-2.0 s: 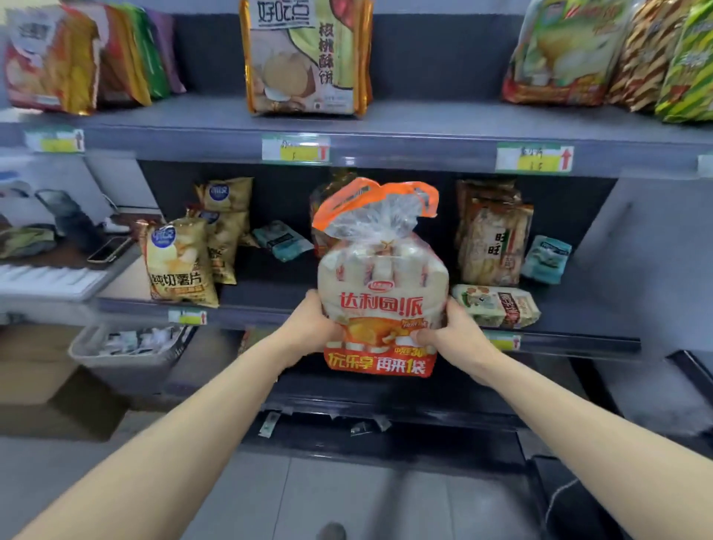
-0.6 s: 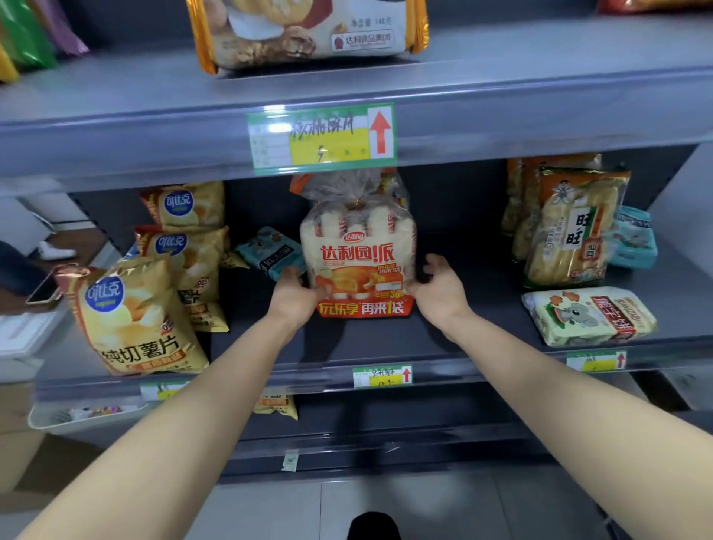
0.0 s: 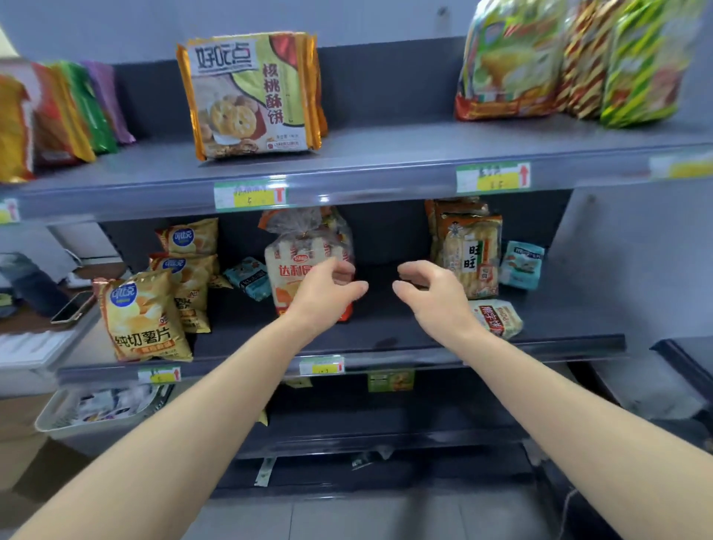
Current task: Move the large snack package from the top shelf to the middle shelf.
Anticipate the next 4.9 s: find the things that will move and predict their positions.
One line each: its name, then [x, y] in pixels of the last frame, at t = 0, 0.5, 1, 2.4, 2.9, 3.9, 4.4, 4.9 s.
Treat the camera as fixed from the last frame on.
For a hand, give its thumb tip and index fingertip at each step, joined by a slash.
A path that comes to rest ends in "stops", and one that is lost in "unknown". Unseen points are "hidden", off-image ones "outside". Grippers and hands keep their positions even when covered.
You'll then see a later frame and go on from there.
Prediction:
yellow and green bag of pies: [513, 56] [513, 56] [506, 54] [498, 16] [453, 143] [299, 296] [306, 301] [304, 304]
left hand: [366, 280]/[355, 266] [529, 125]/[524, 118] [504, 77]/[481, 71] [488, 11]/[470, 19] [436, 153]/[402, 147] [265, 315]/[254, 306] [276, 316]/[270, 304] [273, 317]/[262, 314]
right hand: [394, 280]/[395, 263] [591, 134]/[585, 122] [549, 77]/[568, 65] [542, 40]/[544, 43] [507, 208]/[509, 176] [304, 311]/[318, 292] [314, 312]/[328, 298] [327, 316]/[351, 290]

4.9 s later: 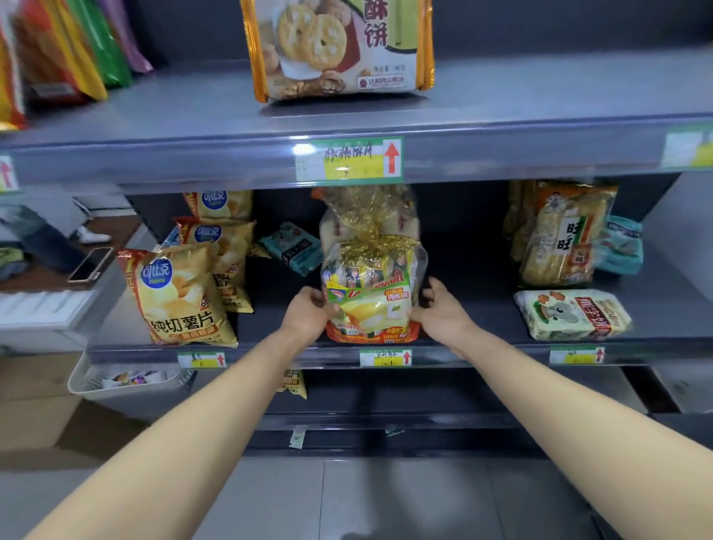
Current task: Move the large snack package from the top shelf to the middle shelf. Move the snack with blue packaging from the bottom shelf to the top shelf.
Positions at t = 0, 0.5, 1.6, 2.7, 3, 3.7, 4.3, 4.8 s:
teal bear biscuit packet: [293, 247] [293, 247] [295, 248] [283, 275] [256, 281] [289, 295] [627, 106] outside
left hand: [337, 304]/[326, 301] [327, 309]/[308, 301] [280, 268]/[285, 266] [243, 296]/[249, 277] [214, 321]/[220, 295] [267, 326]/[199, 268] outside/[689, 16] outside
right hand: [407, 308]/[430, 275] [388, 310]/[381, 292] [297, 251]/[307, 245] [271, 297]/[281, 292] [246, 322]/[254, 312] [337, 303]/[326, 287] outside outside

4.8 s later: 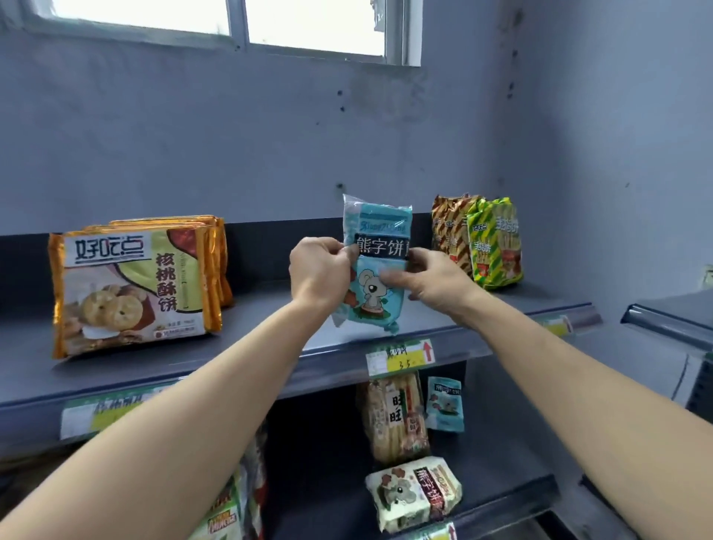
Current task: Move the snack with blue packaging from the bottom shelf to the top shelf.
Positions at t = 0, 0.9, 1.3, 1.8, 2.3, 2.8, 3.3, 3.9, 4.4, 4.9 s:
teal bear biscuit packet: [375, 264] [362, 250] [355, 247] stops
cream bear biscuit packet: [413, 492] [413, 492] [413, 492] [413, 492] [413, 492] [413, 492] [412, 497] [425, 469] [497, 412] [409, 249]
left hand: [355, 242]/[359, 260] [350, 277]/[340, 252] [346, 278]/[343, 260] [331, 252]/[324, 240] [429, 282]/[439, 274] [432, 446]/[437, 444] [409, 474]/[402, 466] [411, 479]/[410, 472] [491, 443]/[481, 449] [399, 275]/[402, 276]
right hand: [380, 276]/[384, 262] [378, 266]/[371, 256] [370, 277]/[358, 252] [381, 248]/[384, 231] [446, 274]/[440, 265] [466, 467]/[455, 457] [434, 514]/[432, 514] [449, 497]/[441, 483] [521, 447]/[517, 410] [429, 263]/[426, 232]

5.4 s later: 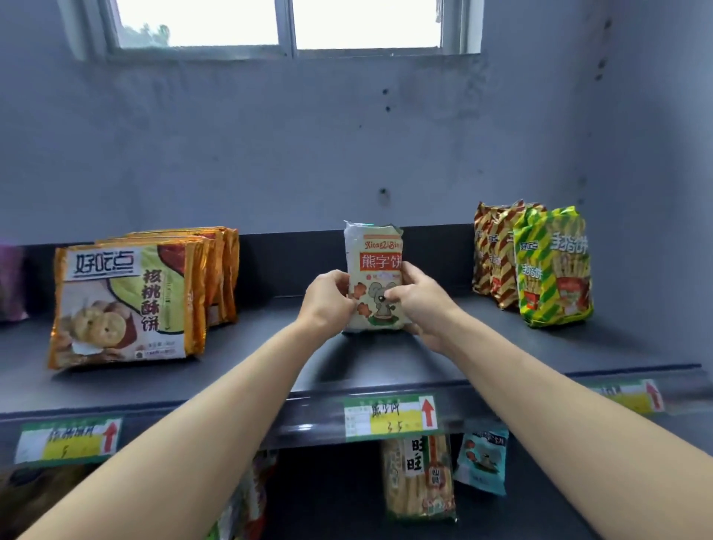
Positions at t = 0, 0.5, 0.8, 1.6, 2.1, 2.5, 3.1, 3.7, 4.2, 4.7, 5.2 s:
teal bear biscuit packet: [482, 460] [482, 460] [482, 460] [482, 460] [501, 455] [504, 462] outside [551, 473] [382, 278] [382, 287] [363, 299]
left hand: [358, 302]/[360, 288] [354, 297]/[346, 279] [368, 299]/[371, 284] [512, 533]/[508, 509] [497, 472]/[487, 451] [497, 472]/[493, 467] outside [518, 493]/[498, 491] [367, 308]/[359, 306] [363, 302]/[355, 303] [282, 335]/[280, 324]
right hand: [389, 293]/[377, 267] [392, 291]/[386, 268] [417, 299]/[415, 273] outside/[554, 522] [525, 481]/[520, 470] [517, 477]/[511, 472] outside [593, 472]/[610, 502] [405, 295]/[407, 284] [401, 314]/[391, 298] [311, 346]/[295, 320]

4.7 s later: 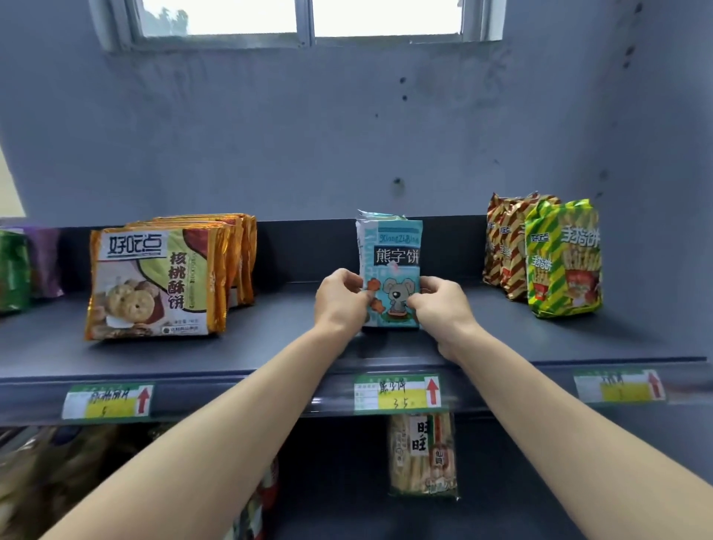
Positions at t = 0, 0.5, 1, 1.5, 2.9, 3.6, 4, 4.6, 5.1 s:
teal bear biscuit packet: [392, 273] [370, 252] stops
bright blue bear biscuit packet: hidden hidden hidden outside outside outside outside outside [239, 389]
left hand: [374, 287]/[366, 287] [298, 313]/[296, 304] outside outside outside outside outside outside [193, 436]/[188, 427]
right hand: [409, 299]/[401, 284] [325, 324]/[311, 300] outside outside outside/[32, 453] outside outside outside [234, 418]/[255, 404]

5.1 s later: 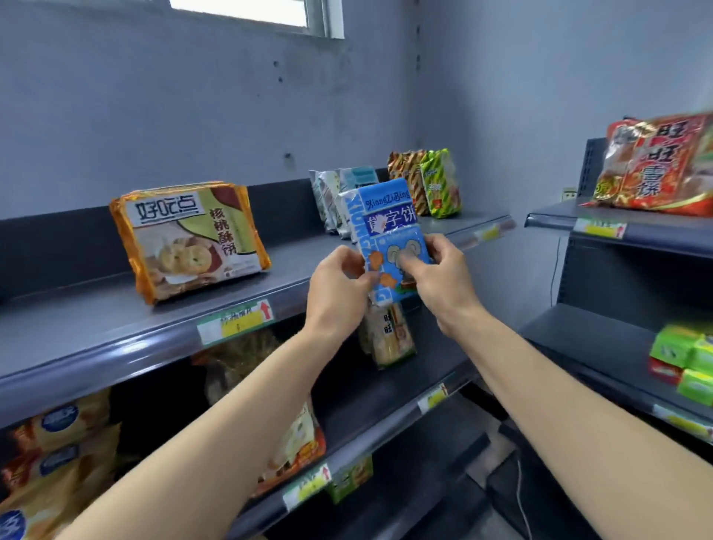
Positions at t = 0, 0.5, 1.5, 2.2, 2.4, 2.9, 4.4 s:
bright blue bear biscuit packet: [388, 241] [386, 193] [385, 209] [387, 206] [385, 202] [385, 202] hidden
left hand: [379, 267]/[370, 267] [379, 214]/[375, 211] [381, 227]/[376, 224] [379, 223]/[371, 222] [337, 221]/[331, 219] [146, 299]/[149, 294] outside
right hand: [398, 250]/[404, 241] [399, 209]/[400, 192] [402, 221]/[394, 211] [408, 220]/[404, 205] [386, 209]/[382, 190] [231, 283]/[220, 259] outside

